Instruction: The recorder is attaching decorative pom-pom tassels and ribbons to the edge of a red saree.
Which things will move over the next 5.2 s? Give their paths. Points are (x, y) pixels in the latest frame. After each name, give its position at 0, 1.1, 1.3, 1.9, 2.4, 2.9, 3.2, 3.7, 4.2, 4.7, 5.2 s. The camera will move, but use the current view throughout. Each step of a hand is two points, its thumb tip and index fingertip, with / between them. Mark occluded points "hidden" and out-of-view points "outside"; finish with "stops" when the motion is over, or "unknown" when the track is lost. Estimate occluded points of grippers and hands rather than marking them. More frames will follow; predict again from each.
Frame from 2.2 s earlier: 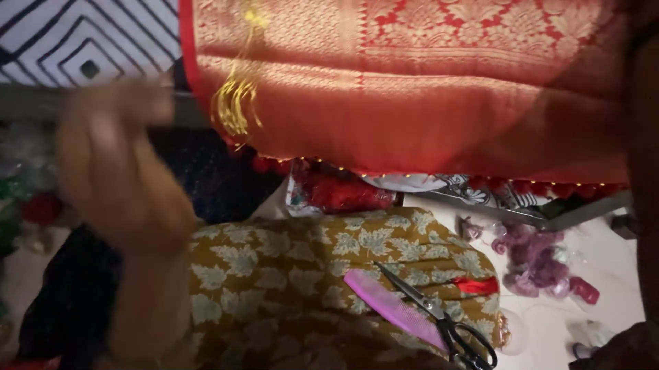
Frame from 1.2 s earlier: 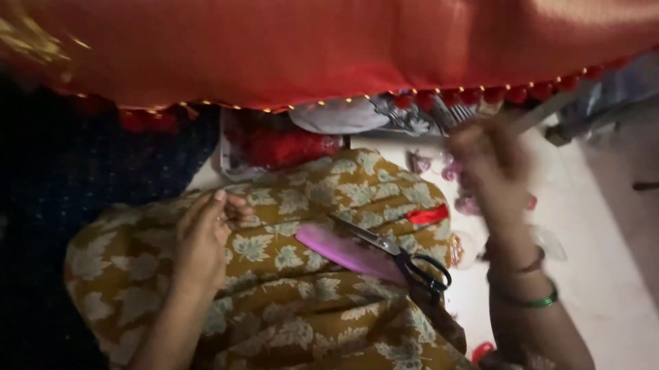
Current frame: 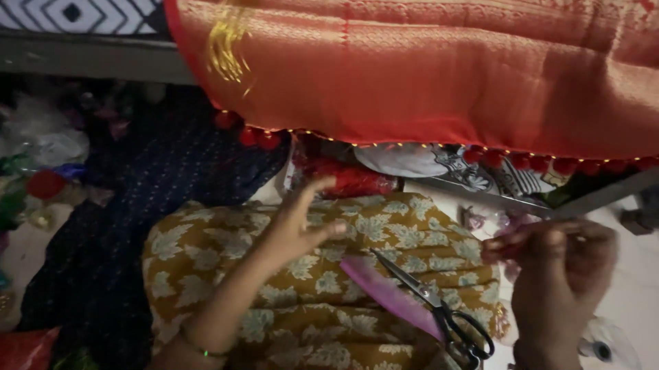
red and gold saree: (407, 57) (420, 44) (422, 45) (421, 49) (426, 60) (432, 62) (431, 60) (438, 62) (455, 63) stops
red silk thread tassel: (502, 248) (456, 266) (447, 266) (448, 220) (452, 201) hidden hidden hidden (455, 244) (504, 212) (552, 181)
thin metal hook needle: hidden hidden hidden (482, 181) hidden hidden hidden hidden hidden hidden (656, 155)
left hand: (345, 226)/(338, 192) (445, 154)/(448, 155) (440, 158)/(446, 158) (436, 170)/(432, 174) (443, 204)/(442, 200) (449, 209)/(446, 208) (450, 210)/(447, 209) (458, 208)/(451, 214) (490, 204)/(495, 219) (493, 190)/(501, 206) (490, 196)/(496, 211)
right hand: (553, 228)/(556, 230) (490, 252)/(491, 248) (493, 250)/(494, 246) (473, 203)/(479, 190) (478, 197)/(474, 186) (481, 202)/(480, 191) (477, 204)/(477, 194) (507, 213)/(512, 207) (533, 209)/(548, 214) (547, 183)/(557, 186) outside

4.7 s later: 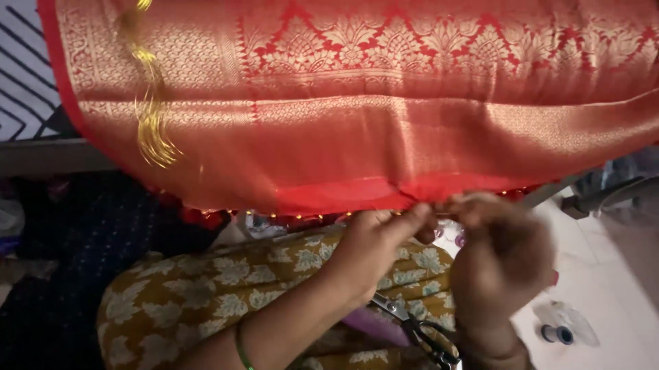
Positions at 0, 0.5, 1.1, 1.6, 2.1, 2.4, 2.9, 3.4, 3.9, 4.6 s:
red and gold saree: (366, 105) (367, 103) (362, 104) (357, 90) (378, 90) (367, 78) (359, 128) (367, 76) (377, 60) (372, 59)
red silk thread tassel: (446, 230) (488, 194) (453, 231) (381, 223) (404, 218) (394, 241) (368, 205) (375, 203) (381, 200) (376, 208)
pink comb: (375, 325) (375, 325) (375, 325) (375, 325) (375, 325) (375, 325) (343, 306) (448, 220) (469, 239) (455, 242)
thin metal hook needle: hidden (558, 170) (544, 215) hidden hidden hidden hidden hidden hidden hidden
left hand: (428, 214)/(439, 227) (425, 221)/(433, 235) (394, 240)/(402, 244) (379, 224)/(394, 227) (385, 207)/(387, 197) (403, 211)/(411, 214) (382, 188)/(390, 189) (386, 185)/(392, 192) (384, 180)/(389, 185) (380, 176)/(385, 183)
right hand: (469, 207)/(478, 209) (597, 174)/(614, 178) (573, 215)/(563, 218) (424, 283)/(407, 257) (409, 219)/(390, 221) (409, 225)/(391, 231) (354, 327)/(346, 300) (446, 219)/(429, 196) (436, 231)/(419, 213) (433, 231)/(405, 224)

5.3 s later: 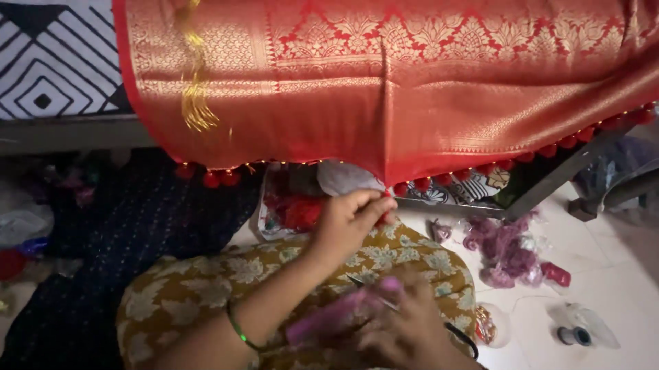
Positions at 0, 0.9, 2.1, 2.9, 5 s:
red and gold saree: (376, 84) (365, 84) (383, 87) (380, 147) (378, 76)
red silk thread tassel: (386, 214) (387, 197) (401, 230) (394, 212) (392, 208)
pink comb: (345, 311) hidden (339, 282) stops
left hand: (390, 204)/(396, 209) (386, 204)/(391, 207) (402, 201)/(402, 192) (390, 194)/(389, 181) (397, 196)/(396, 192)
right hand: (374, 323)/(368, 299) (396, 205)/(389, 194) (414, 210)/(394, 213) (407, 198)/(393, 205) unknown

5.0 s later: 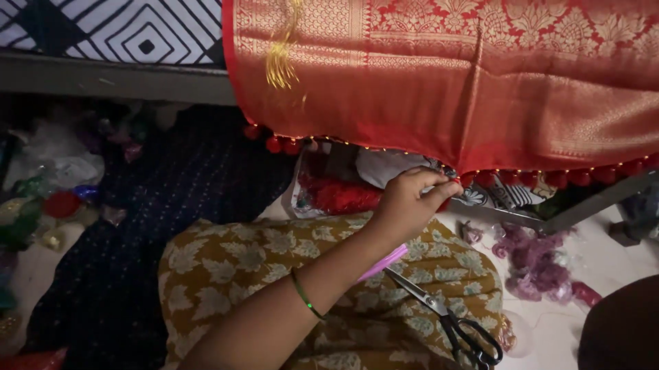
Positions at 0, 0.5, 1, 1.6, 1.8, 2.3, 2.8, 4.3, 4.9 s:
red and gold saree: (453, 67) (423, 73) (453, 91) (439, 96) (448, 106) (435, 98) (443, 97) (442, 91) (436, 93)
red silk thread tassel: (446, 200) (425, 183) (454, 216) (439, 213) (446, 214) (445, 214) hidden (430, 217) (439, 205)
single gold thread strand: hidden hidden hidden hidden hidden hidden hidden (402, 209) (433, 231)
left hand: (454, 188)/(451, 186) (441, 170)/(436, 167) (462, 202)/(463, 205) (443, 202)/(442, 195) (450, 197)/(444, 184) (439, 190)/(444, 192) (419, 195)/(437, 187) (434, 198)/(442, 194) (435, 187)/(445, 192)

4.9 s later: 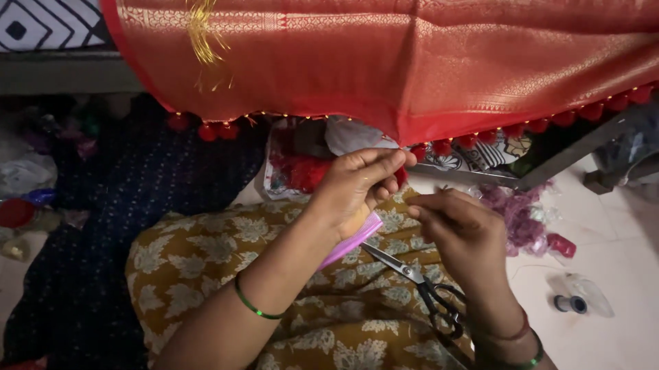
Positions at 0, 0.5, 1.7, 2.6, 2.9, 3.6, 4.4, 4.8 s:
red and gold saree: (386, 51) (392, 43) (390, 46) (391, 45) (397, 47) (396, 43) (380, 70) (382, 62)
red silk thread tassel: (401, 176) (400, 183) (381, 168) (379, 180) (384, 198) (382, 192) (379, 184) (351, 187)
single gold thread strand: (396, 203) hidden hidden hidden (417, 163) (411, 168) (405, 173) hidden
left hand: (395, 157)/(406, 161) (401, 164)/(410, 168) (376, 148)/(388, 150) (380, 158)/(389, 159) (398, 180)/(401, 181) (372, 160)/(377, 150) (380, 176)/(382, 168) (379, 177)/(377, 168)
right hand: (416, 214)/(414, 203) (449, 165)/(445, 153) (412, 203)/(418, 206) (442, 198)/(446, 196) (436, 150)/(440, 142) (364, 124)/(365, 113) (424, 190)/(414, 183) (383, 159)/(374, 145)

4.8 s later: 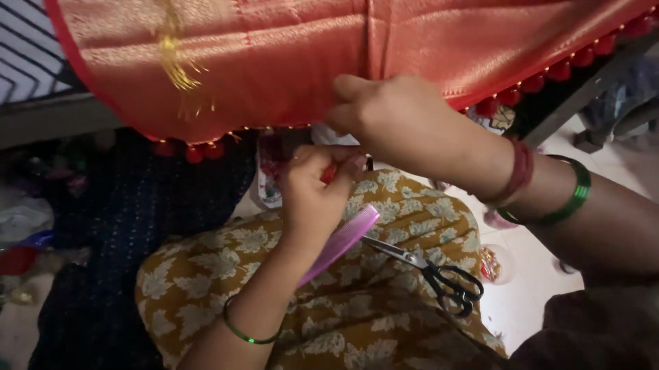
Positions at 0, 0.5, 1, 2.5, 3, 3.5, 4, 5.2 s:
red and gold saree: (345, 43) (357, 35) (356, 34) (352, 44) (352, 32) (355, 39) (353, 35) (359, 32)
red silk thread tassel: (332, 174) (372, 165) (340, 173) (383, 175) (384, 159) (387, 170) hidden (391, 160)
single gold thread strand: hidden hidden hidden (381, 152) hidden hidden hidden (397, 158)
left hand: (359, 160)/(355, 151) (368, 163)/(371, 160) (367, 163)/(363, 155) (367, 161)/(362, 154) (387, 176)/(382, 169) (385, 181)/(382, 173) (377, 171)/(376, 162) (402, 193)/(396, 185)
right hand: (359, 141)/(348, 129) (384, 169)/(382, 146) (375, 153)/(358, 140) (396, 158)/(395, 160) (399, 166)/(402, 157) (410, 167)/(400, 152) (401, 172)/(391, 153) (408, 172)/(405, 173)

